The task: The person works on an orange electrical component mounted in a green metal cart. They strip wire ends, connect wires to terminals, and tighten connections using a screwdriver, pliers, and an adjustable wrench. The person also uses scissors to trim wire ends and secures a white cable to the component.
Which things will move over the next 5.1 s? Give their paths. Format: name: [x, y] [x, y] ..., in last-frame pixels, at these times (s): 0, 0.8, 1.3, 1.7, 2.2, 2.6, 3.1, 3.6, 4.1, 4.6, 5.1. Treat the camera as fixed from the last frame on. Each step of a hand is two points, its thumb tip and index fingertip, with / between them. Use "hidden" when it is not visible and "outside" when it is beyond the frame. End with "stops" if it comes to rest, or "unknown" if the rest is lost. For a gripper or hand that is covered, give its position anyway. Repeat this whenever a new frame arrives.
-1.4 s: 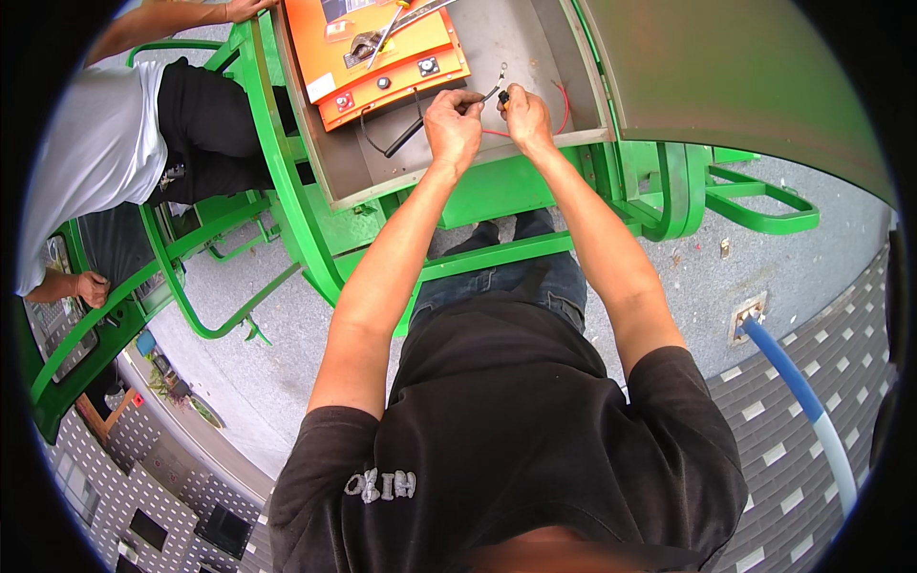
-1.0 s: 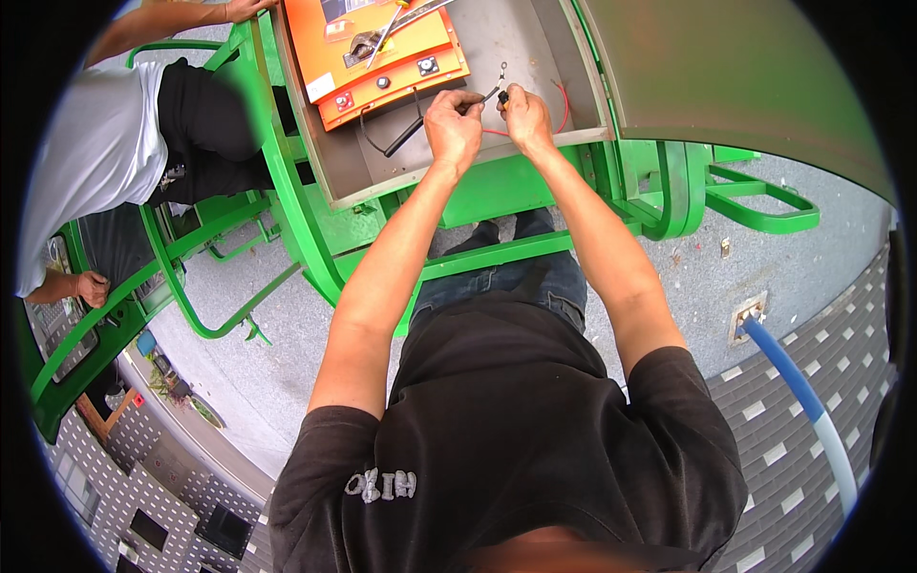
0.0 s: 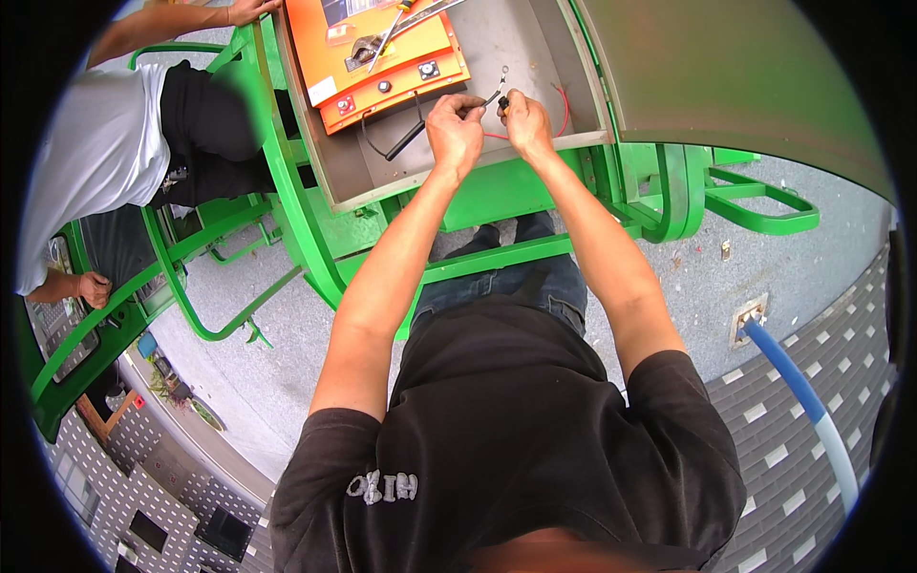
orange lighter: [504, 107] [533, 105] [520, 106] [512, 109] [538, 121] [537, 112] [525, 117] [525, 119] [553, 137] [564, 127] [536, 165]
black wire with ring terminal: [489, 100] [483, 101] [481, 110] [482, 112] [467, 115] [477, 122] [473, 135] [481, 139] [492, 142] [510, 135] [509, 154]
left hand: [480, 110]/[478, 102] [475, 111]/[473, 103] [474, 121]/[472, 114] [473, 125]/[473, 119] [462, 129]/[462, 122] [472, 135]/[471, 127] [471, 140]/[472, 129] [476, 142]/[480, 134] [444, 142]/[443, 147] [507, 138]/[516, 131] [504, 139]/[506, 146]
right hand: [512, 92]/[503, 115] [519, 91]/[510, 107] [499, 105]/[503, 97] [491, 111]/[497, 106] [530, 120]/[531, 108] [510, 118]/[518, 112] [494, 132]/[507, 140] [494, 134]/[501, 143] [514, 144]/[522, 154] [528, 131]/[532, 139] [515, 164]/[525, 158]

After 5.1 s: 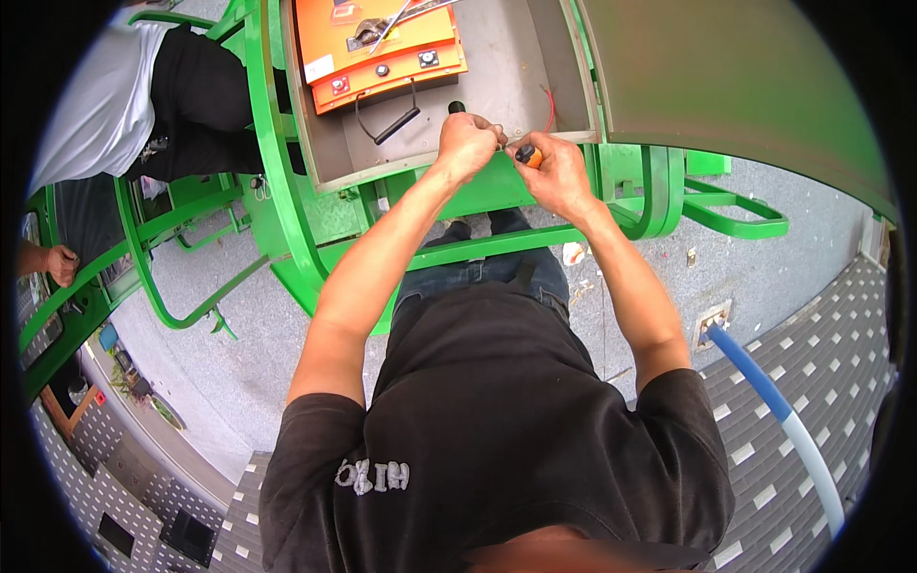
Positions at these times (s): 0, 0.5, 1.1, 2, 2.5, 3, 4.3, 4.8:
orange lighter: [530, 156] [564, 149] [564, 147] [511, 41] hidden hidden outside outside
black wire with ring terminal: [503, 145] [495, 136] [511, 148] [462, 121] [447, 121] [444, 125] [457, 124] [460, 139]
left hand: [497, 130]/[498, 138] [486, 147]/[479, 129] [499, 152]/[502, 149] [447, 130]/[454, 120] [458, 137]/[462, 120] [439, 145]/[439, 136] [444, 139]/[447, 127] [435, 141]/[438, 128]
right hand: [511, 154]/[519, 149] [528, 144]/[530, 152] [531, 143]/[526, 152] [508, 38]/[504, 41] [365, 2]/outside outside [468, 13]/[470, 12] [550, 12]/[553, 14]

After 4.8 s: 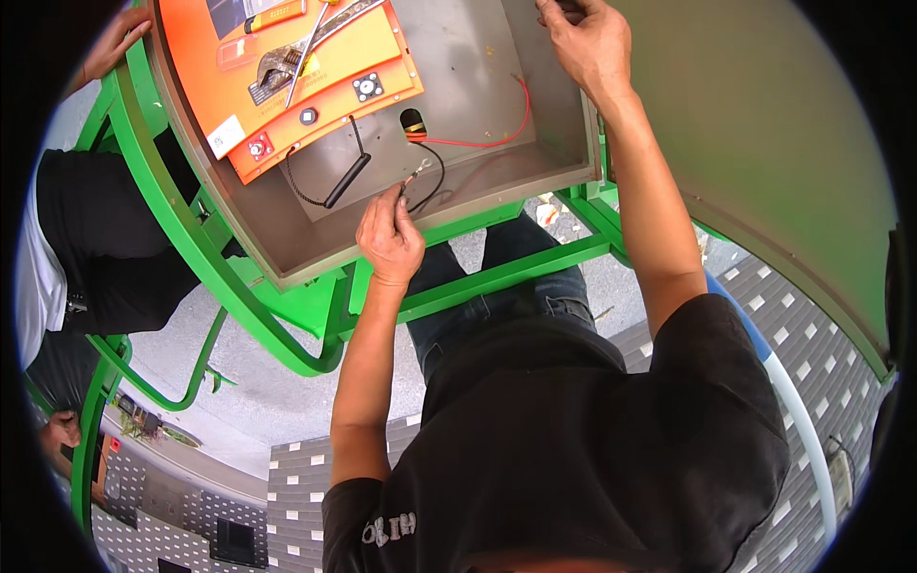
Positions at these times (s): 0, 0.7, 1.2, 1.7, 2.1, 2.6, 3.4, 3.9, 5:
black wire with ring terminal: [430, 193] [426, 201] [433, 193] [436, 186] [442, 160] hidden hidden hidden [434, 181]
small silver terminal bolt: hidden hidden hidden hidden hidden hidden hidden [156, 274] [401, 73]
left hand: [400, 200]/[400, 184] [388, 196]/[387, 184] [393, 194]/[389, 178] [396, 193]/[389, 178] [405, 191]/[389, 181] [401, 178]/[388, 173] [412, 178]/[395, 170] [420, 182]/[398, 173] [397, 181]/[394, 171]
right hand: [542, 3]/[544, 3] [586, 115]/[585, 108] outside [399, 14]/[405, 9] [375, 189]/[374, 179] [403, 184]/[386, 186] [320, 155]/[310, 152] [155, 280]/[148, 238] [403, 78]/[395, 66]

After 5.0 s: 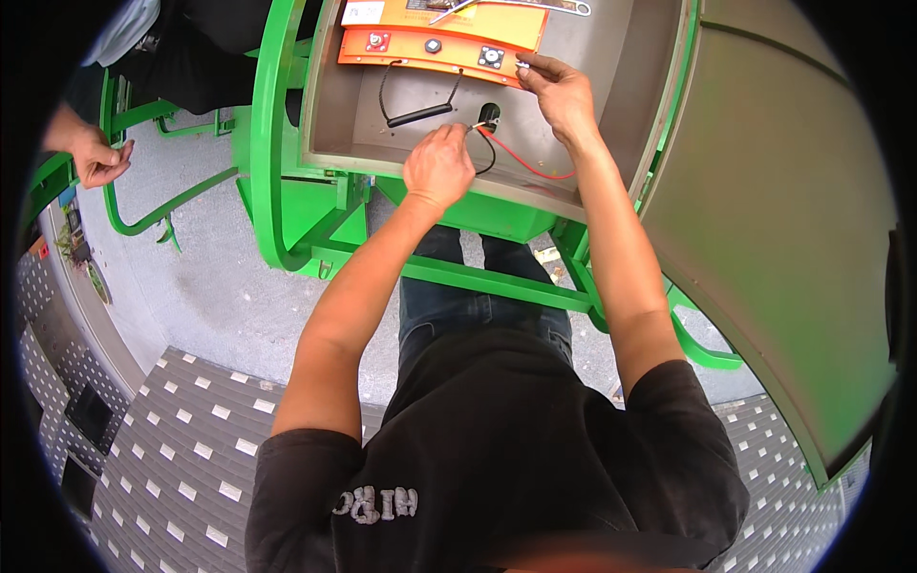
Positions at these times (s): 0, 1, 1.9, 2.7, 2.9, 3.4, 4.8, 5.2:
black wire with ring terminal: [489, 160] [490, 73] [487, 65] [491, 64] [491, 64] [493, 64] [476, 148] [474, 141]
small silver terminal bolt: [523, 64] [510, 68] [498, 59] stops
left hand: [460, 141]/[462, 133] [491, 75]/[496, 71] [492, 65]/[491, 60] stops

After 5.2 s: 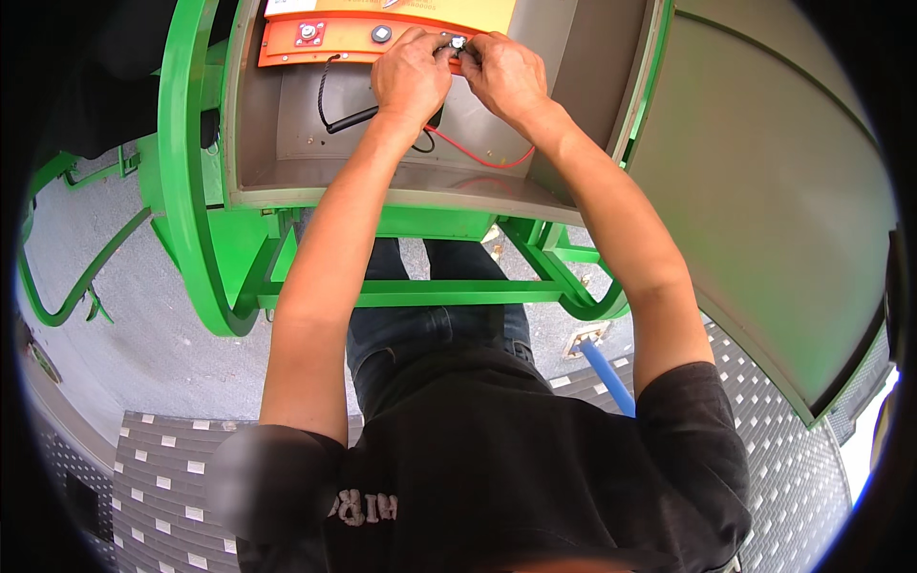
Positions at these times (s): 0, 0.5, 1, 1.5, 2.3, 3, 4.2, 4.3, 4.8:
left hand: [448, 48]/[448, 40] [433, 59]/[438, 46] [439, 67]/[437, 45] [435, 59]/[435, 48] [432, 52]/[437, 43] [434, 49]/[435, 44] [448, 51]/[445, 49] stops
right hand: [467, 57]/[476, 54] [445, 60]/[452, 68] [443, 59]/[446, 69] [465, 57]/[461, 48] [452, 53]/[455, 39] [455, 51]/[459, 39] [445, 51]/[467, 63] [443, 49]/[459, 61] [452, 60]/[461, 60]

